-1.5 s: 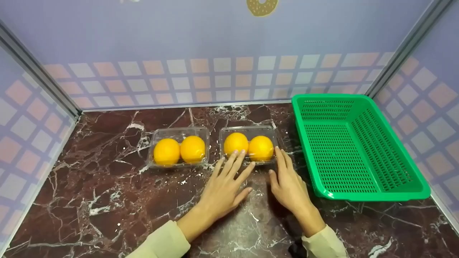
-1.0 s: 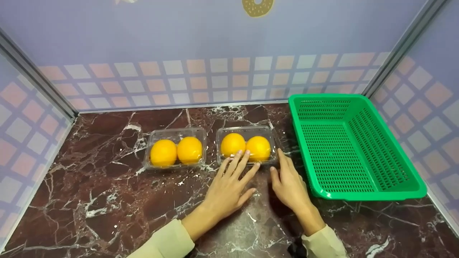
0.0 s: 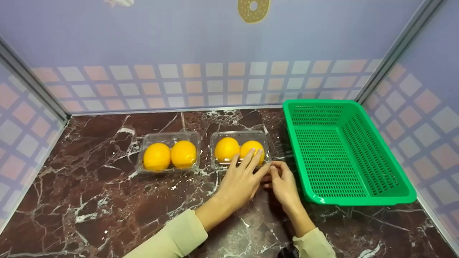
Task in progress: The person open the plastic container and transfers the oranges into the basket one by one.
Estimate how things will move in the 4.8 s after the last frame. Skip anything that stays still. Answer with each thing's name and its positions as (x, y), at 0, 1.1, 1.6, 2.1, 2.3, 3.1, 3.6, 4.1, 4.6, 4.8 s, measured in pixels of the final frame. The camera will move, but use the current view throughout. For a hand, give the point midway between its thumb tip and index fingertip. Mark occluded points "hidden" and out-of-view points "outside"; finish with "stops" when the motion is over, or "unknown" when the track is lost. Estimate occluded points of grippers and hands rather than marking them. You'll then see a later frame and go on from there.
left hand: (262, 168) (265, 161) (265, 159) (266, 158) (266, 159) (264, 157) (264, 156) (264, 158) (264, 153) (263, 149)

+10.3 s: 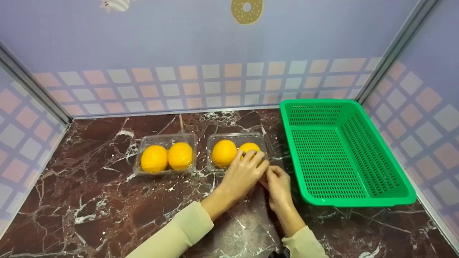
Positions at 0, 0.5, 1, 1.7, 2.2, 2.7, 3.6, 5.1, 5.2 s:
left hand: (258, 162) (251, 159) (237, 160) (220, 165) (210, 164) stops
right hand: (261, 166) (260, 167) (260, 168) (260, 168) (261, 168) (261, 167) (236, 169) (211, 170) (212, 170)

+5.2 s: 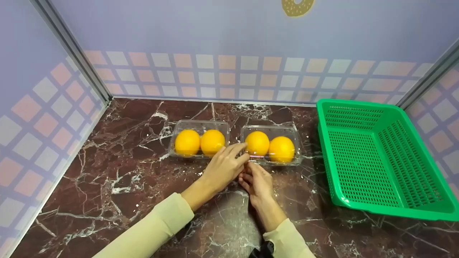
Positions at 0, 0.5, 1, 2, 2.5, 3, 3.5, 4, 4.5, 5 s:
left hand: (244, 156) (244, 156) (243, 156) (244, 150) (244, 145) (243, 137) (239, 129) (238, 136) (240, 146) (240, 156)

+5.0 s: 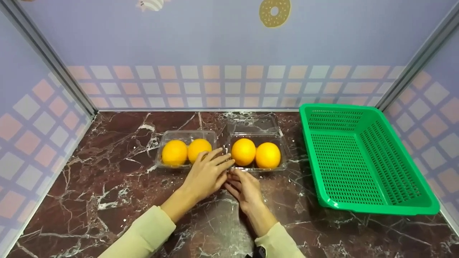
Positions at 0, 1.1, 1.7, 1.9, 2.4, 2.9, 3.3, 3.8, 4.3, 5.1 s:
left hand: (228, 164) (234, 178) (234, 185) (235, 186) (234, 183) (235, 183) stops
right hand: (228, 167) (240, 174) (234, 194) (238, 192) (249, 177) (261, 156) (262, 152) stops

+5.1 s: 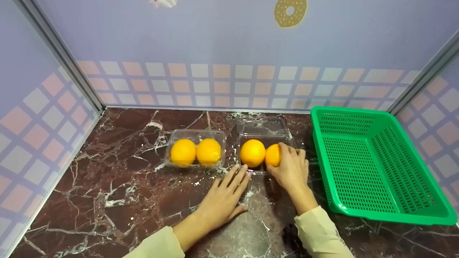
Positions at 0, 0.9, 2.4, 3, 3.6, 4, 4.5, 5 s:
orange: (275, 156) (275, 156) (276, 155) (278, 152) (280, 148) stops
right hand: (271, 151) (271, 150) (271, 149) (273, 147) (276, 143) stops

